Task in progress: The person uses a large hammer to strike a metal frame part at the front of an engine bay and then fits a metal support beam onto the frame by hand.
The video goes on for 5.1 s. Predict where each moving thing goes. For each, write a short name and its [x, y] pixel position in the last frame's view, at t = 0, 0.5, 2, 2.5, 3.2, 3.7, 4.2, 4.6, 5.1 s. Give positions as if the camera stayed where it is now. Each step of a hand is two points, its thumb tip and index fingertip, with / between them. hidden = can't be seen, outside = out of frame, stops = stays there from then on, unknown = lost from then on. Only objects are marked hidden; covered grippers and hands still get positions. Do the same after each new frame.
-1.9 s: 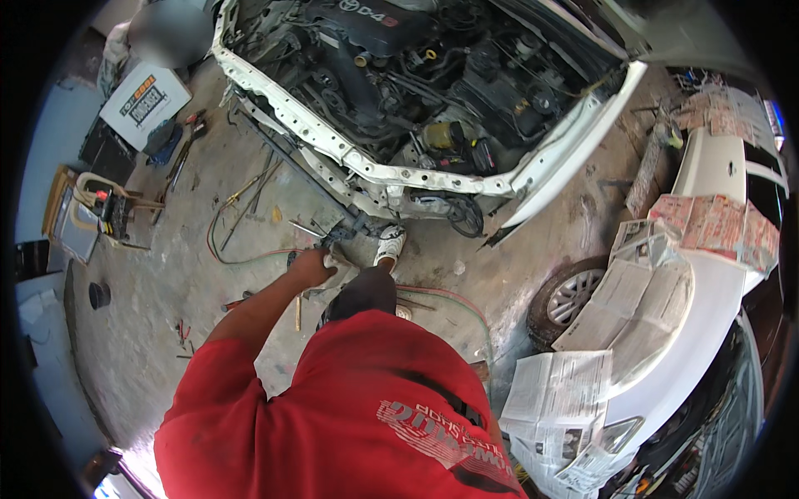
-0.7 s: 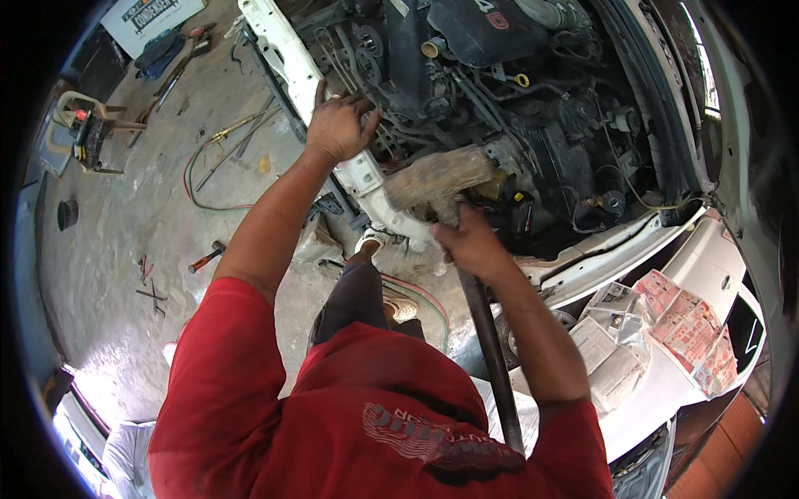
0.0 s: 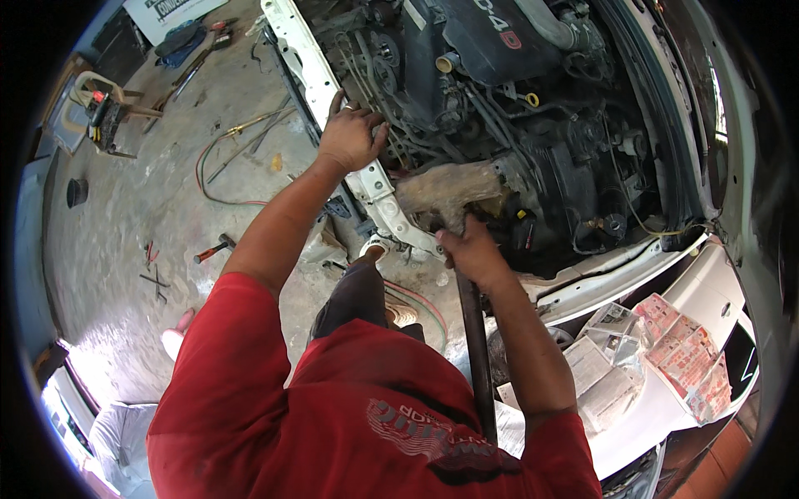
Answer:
long-handled sledgehammer: [466, 274] [485, 323] [407, 397] [427, 386] [463, 371] [464, 379] [459, 324] [474, 386] [456, 374]
left hand: [383, 125]/[379, 121] [358, 200]/[347, 166] [237, 349]/[231, 339] [243, 347]/[237, 338] [401, 383]/[428, 374] [413, 372]/[433, 362] [401, 315]/[418, 310] [412, 394]/[418, 375] [392, 383]/[398, 372]
right hand: [439, 232]/[447, 228] [465, 313]/[473, 304] [390, 396]/[399, 389] [396, 373]/[405, 361] [425, 380]/[429, 370] [433, 393]/[437, 382] [418, 340]/[424, 337] [438, 406]/[442, 396] [414, 398]/[418, 390]

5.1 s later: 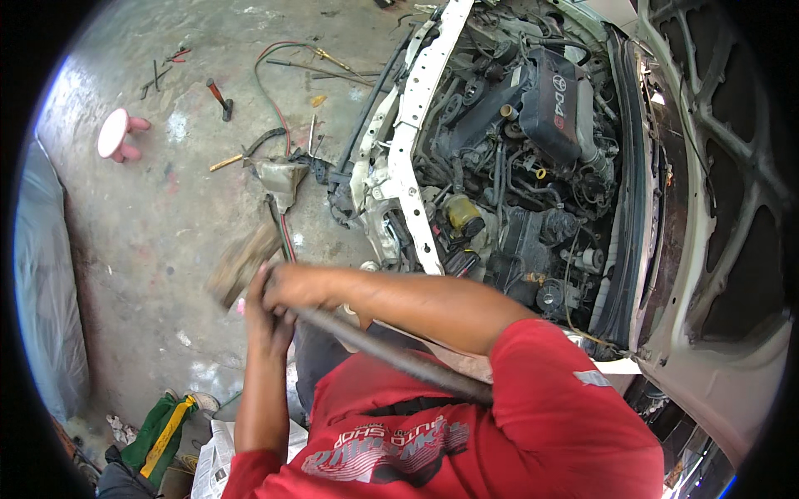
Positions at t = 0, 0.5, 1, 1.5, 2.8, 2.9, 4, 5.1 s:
long-handled sledgehammer: [327, 321] [399, 247] [304, 375] [387, 245] [368, 378] [366, 378] [299, 369] [258, 260]
left hand: [265, 268]/[277, 268] [341, 194]/[352, 192] [220, 335]/[236, 320] [333, 174]/[344, 181] [330, 313]/[344, 321] [332, 312]/[345, 320] [318, 235]/[342, 226] [455, 341]/[451, 369]
right hand: [269, 306]/[275, 308] [335, 228]/[341, 239] [247, 372]/[255, 363] [320, 225]/[329, 222] [327, 359]/[327, 342] [328, 358]/[328, 339] [304, 348]/[307, 349] [282, 271]/[277, 271]

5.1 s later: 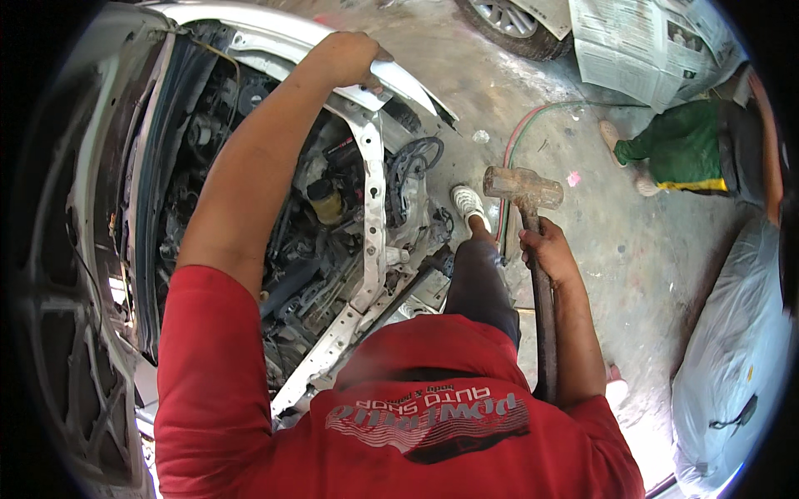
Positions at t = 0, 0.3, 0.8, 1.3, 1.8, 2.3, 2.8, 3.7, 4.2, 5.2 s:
long-handled sledgehammer: [537, 256] [521, 249] [497, 261] [469, 288] [521, 303] [490, 302] [521, 295] [484, 272] [582, 252] [593, 248]
left hand: [371, 93]/[387, 60] [367, 94]/[381, 63] [370, 90]/[385, 61] [371, 92]/[387, 61] [363, 93]/[381, 63] [363, 101]/[377, 69] [308, 301]/[286, 274] [354, 339]/[332, 324] stops
right hand: [520, 234]/[525, 234] [496, 202]/[503, 201] [480, 214]/[485, 212] [455, 245]/[460, 237] [505, 274]/[509, 274] [467, 285]/[473, 281] [507, 291]/[511, 290] [457, 253]/[464, 250] [555, 224]/[558, 225] [562, 217]/[567, 213]

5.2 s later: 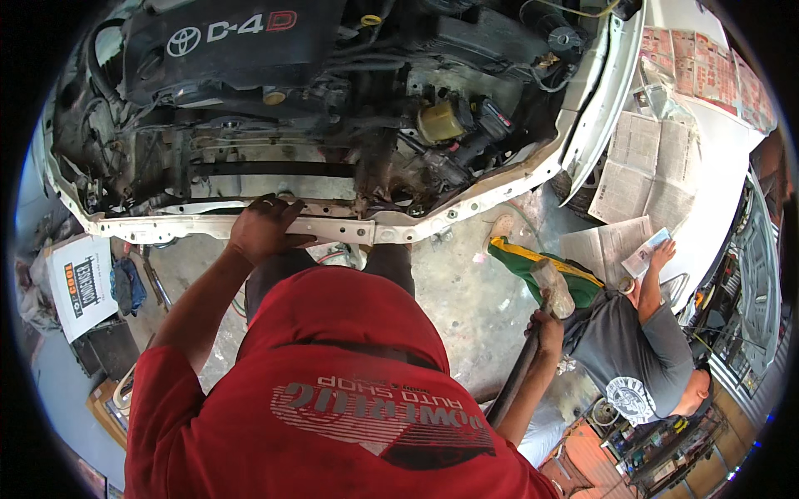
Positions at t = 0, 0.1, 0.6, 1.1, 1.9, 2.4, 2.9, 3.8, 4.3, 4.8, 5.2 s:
long-handled sledgehammer: [533, 339] [516, 311] [486, 307] [451, 323] [370, 381] [310, 381] [326, 388] [367, 357] [369, 363] stops
left hand: [307, 241]/[299, 200] [307, 239]/[299, 198] [308, 236]/[302, 200] [314, 236]/[298, 206] [318, 228]/[294, 195] [308, 213]/[286, 189] [302, 190]/[279, 167] [213, 197]/[199, 155] [177, 213]/[171, 172] [247, 215]/[242, 195] [247, 229]/[239, 214]
right hand: [535, 310]/[535, 309] [512, 288]/[514, 284] [480, 298]/[482, 293] [441, 318]/[445, 315] [370, 372]/[376, 362] [317, 381]/[312, 384] [337, 408]/[333, 406] [374, 385]/[371, 382] [380, 390]/[383, 395] [325, 318]/[347, 316] [325, 225]/[331, 217]

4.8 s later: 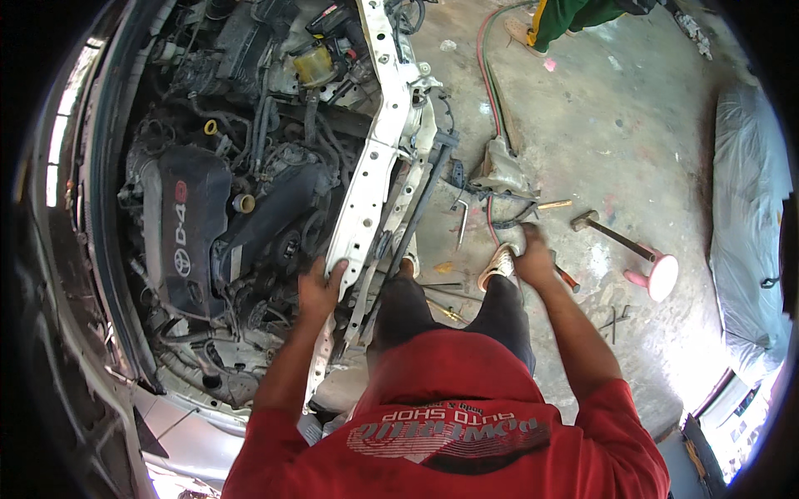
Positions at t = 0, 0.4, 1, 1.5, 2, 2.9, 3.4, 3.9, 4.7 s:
left hand: [343, 266]/[332, 262] [352, 271]/[342, 273] [365, 265]/[353, 255] [158, 292]/[147, 292] [123, 293]/[127, 298] [123, 303]/[123, 305] [108, 307]/[111, 304] [116, 289]/[120, 293] [99, 245]/[89, 249]
right hand: [512, 248]/[525, 224] [374, 196]/[386, 188] [398, 173]/[391, 167] [441, 200]/[451, 186] [455, 214]/[469, 193] [467, 213]/[480, 192] [474, 211]/[487, 191] [468, 212]/[484, 191] [468, 227]/[488, 206]

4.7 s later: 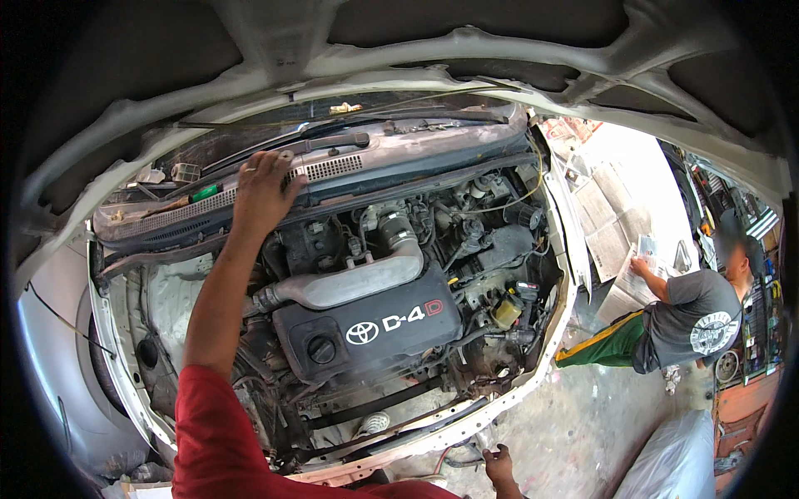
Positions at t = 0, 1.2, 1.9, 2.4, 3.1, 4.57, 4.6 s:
left hand: [300, 179]/[286, 158] [386, 134]/[392, 123] [388, 130]/[391, 120] [419, 129]/[421, 120] [425, 126]/[422, 126] [422, 122]/[419, 113] [421, 122]/[419, 113]
right hand: [485, 453]/[499, 447] [488, 471]/[502, 467] [481, 481]/[493, 479] [484, 483]/[499, 479] [491, 469]/[503, 461] [477, 468]/[488, 463] [476, 468]/[488, 463]

